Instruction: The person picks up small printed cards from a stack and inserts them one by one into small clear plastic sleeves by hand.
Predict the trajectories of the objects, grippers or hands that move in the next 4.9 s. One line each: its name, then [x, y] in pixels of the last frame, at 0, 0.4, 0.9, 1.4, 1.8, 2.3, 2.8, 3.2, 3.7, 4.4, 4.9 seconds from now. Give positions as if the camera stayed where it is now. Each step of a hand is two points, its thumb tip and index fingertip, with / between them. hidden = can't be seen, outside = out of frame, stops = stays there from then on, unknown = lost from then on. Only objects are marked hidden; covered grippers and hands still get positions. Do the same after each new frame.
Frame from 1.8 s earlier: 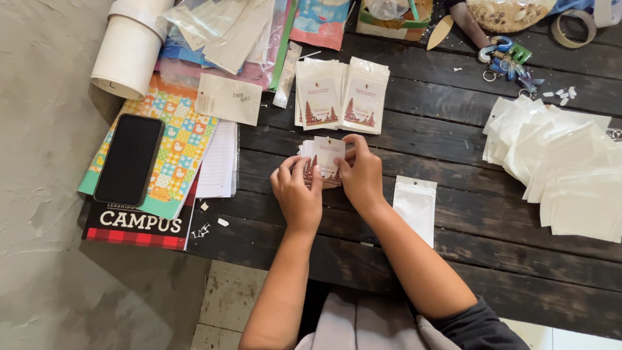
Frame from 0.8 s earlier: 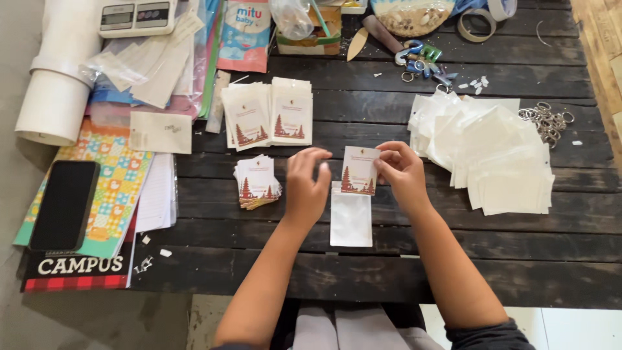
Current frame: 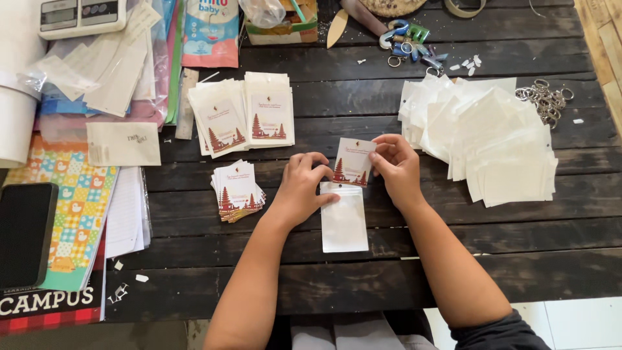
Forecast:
printed temple card: [354, 161] [367, 159] [375, 178] [370, 188] [368, 194] [362, 195] [367, 198] [371, 201] [377, 204] [381, 200] [386, 206]
clear plastic sleeve: [343, 218] [341, 202] [341, 191] [343, 200] [342, 205] [342, 205] [342, 207] [342, 207] [341, 206] [339, 204] [334, 204]
left hand: [334, 202]/[328, 182] [339, 183]/[337, 160] [330, 166]/[338, 152] [336, 167]/[347, 160] [335, 162]/[361, 166] [326, 160]/[359, 167] [326, 161]/[359, 167] [325, 161]/[358, 167] [340, 165]/[363, 172] [350, 172]/[364, 172] [351, 184]/[357, 181]
right hand: [371, 154]/[375, 142] [383, 150]/[388, 133] [377, 160]/[384, 149] [347, 176]/[351, 161] [349, 175]/[355, 173] [349, 171]/[346, 174] [353, 174]/[350, 181] [349, 180]/[346, 186] [358, 191]/[361, 190] [356, 188]/[358, 188] [357, 196]/[361, 197]

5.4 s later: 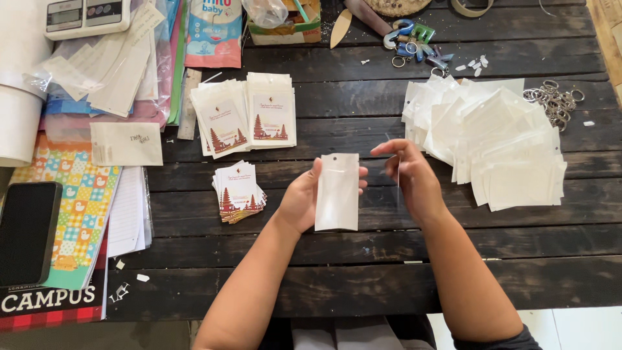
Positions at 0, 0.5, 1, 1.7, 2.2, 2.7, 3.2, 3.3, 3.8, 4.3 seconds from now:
printed temple card: [398, 185] [403, 186] [394, 141] [372, 157] [375, 159] [369, 167] [368, 164] stops
clear plastic sleeve: [337, 192] [341, 195] [341, 197] [345, 206] stops
left hand: [324, 157]/[356, 164] [320, 161]/[357, 159] [325, 160]/[360, 165] [337, 168]/[372, 180] [338, 169]/[371, 181] [341, 171]/[374, 186] [342, 172]/[373, 185] [342, 171]/[373, 184] [337, 167]/[374, 183] [337, 167]/[374, 182]
right hand: [401, 169]/[382, 150] [411, 177]/[401, 148] [411, 143]/[425, 136] [386, 155]/[394, 133] [390, 154]/[397, 138] [384, 156]/[386, 143] [375, 163]/[383, 138] [374, 164]/[383, 137] [378, 159]/[392, 139] [381, 158]/[399, 140]

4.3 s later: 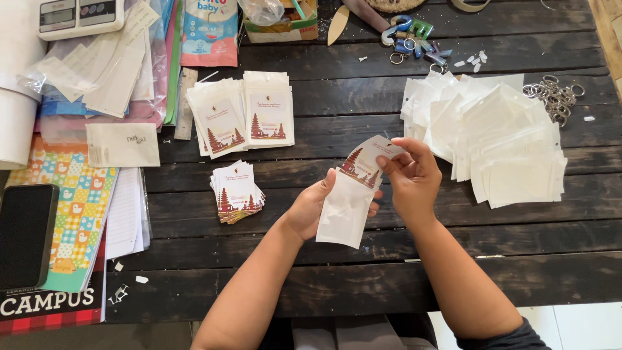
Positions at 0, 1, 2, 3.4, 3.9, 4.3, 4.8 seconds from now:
printed temple card: [370, 161] [370, 166] [351, 177] [354, 192] [355, 204] [352, 203] [352, 213]
clear plastic sleeve: [345, 208] [346, 211] [346, 204] [352, 218] stops
right hand: [380, 158]/[398, 139] [376, 170]/[395, 141] [368, 167]/[366, 155] [366, 169]/[365, 166] [360, 177]/[361, 181] [358, 179]/[358, 177] [359, 185]/[356, 190]

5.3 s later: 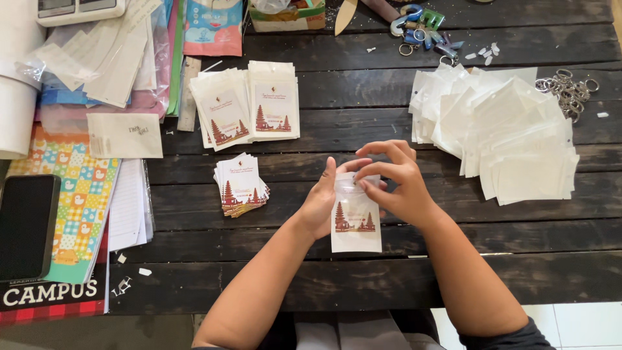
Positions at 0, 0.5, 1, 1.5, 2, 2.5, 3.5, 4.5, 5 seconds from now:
printed temple card: [355, 207] [357, 227] [346, 205] [356, 195] [362, 198] [350, 197] [350, 184] [348, 176] [345, 175]
clear plastic sleeve: [356, 214] [357, 217] [347, 197] [356, 186] [362, 190] [351, 191] [351, 175] [348, 167] [345, 166]
left hand: [330, 158]/[374, 161] [331, 157]/[371, 158] [347, 165]/[355, 169] [345, 162]/[354, 161] [351, 165]/[361, 162] [354, 166]/[352, 169] [333, 153]/[337, 154] [316, 155]/[314, 151] unknown
right hand: [359, 182]/[358, 179] [356, 188]/[359, 194] [361, 170]/[371, 149] [374, 151]/[374, 146] [369, 152]/[370, 164] [360, 156]/[357, 163] [378, 155]/[376, 152] [367, 162]/[370, 154] [364, 162]/[366, 153]

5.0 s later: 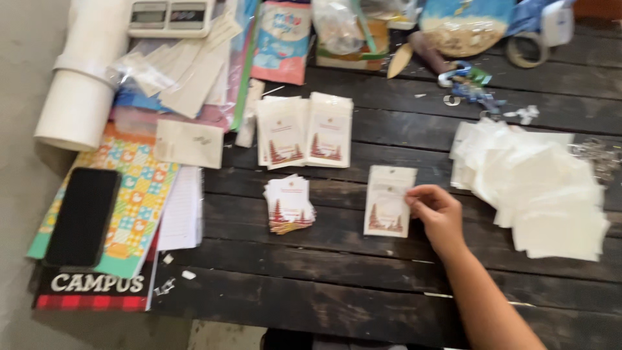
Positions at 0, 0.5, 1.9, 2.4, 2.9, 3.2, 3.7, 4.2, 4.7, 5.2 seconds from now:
printed temple card: [388, 209] [336, 141] [321, 138] stops
clear plastic sleeve: [389, 201] [338, 134] [323, 131] stops
clear plastic sleeve: [565, 233] [565, 233] [565, 233] [565, 233] [563, 239] [549, 235] [566, 235] [461, 226] [395, 218] [393, 224]
right hand: [407, 200]/[410, 191] [354, 132]/[357, 126] [427, 197]/[424, 192] [547, 236]/[548, 232] [582, 254]/[613, 252] [571, 252]/[604, 248] [604, 245]/[621, 246] [479, 242]/[524, 220] [405, 237]/[412, 225] [401, 247]/[408, 236]

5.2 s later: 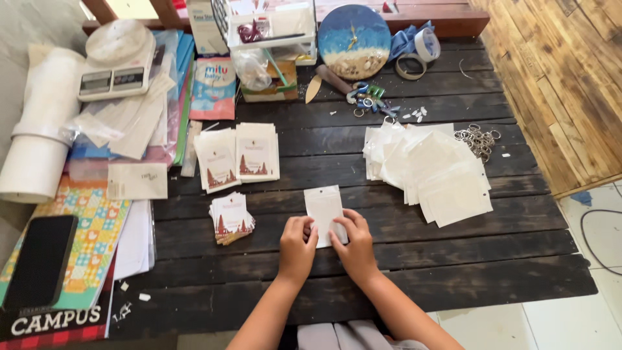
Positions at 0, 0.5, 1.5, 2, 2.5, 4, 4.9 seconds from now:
printed temple card: [231, 215] [231, 215] [231, 215] [236, 216] [235, 212] [339, 195] [339, 204]
left hand: [313, 228]/[311, 222] [311, 227]/[311, 223] [217, 235]/[205, 221] [222, 237]/[209, 221] [225, 236]/[213, 221] [316, 201]/[311, 186] [304, 187]/[326, 181]
right hand: [332, 231]/[335, 220] [329, 234]/[331, 224] [237, 217]/[247, 196] [241, 218]/[244, 203] [241, 213]/[246, 205] [349, 195]/[356, 178] [350, 199]/[359, 192]

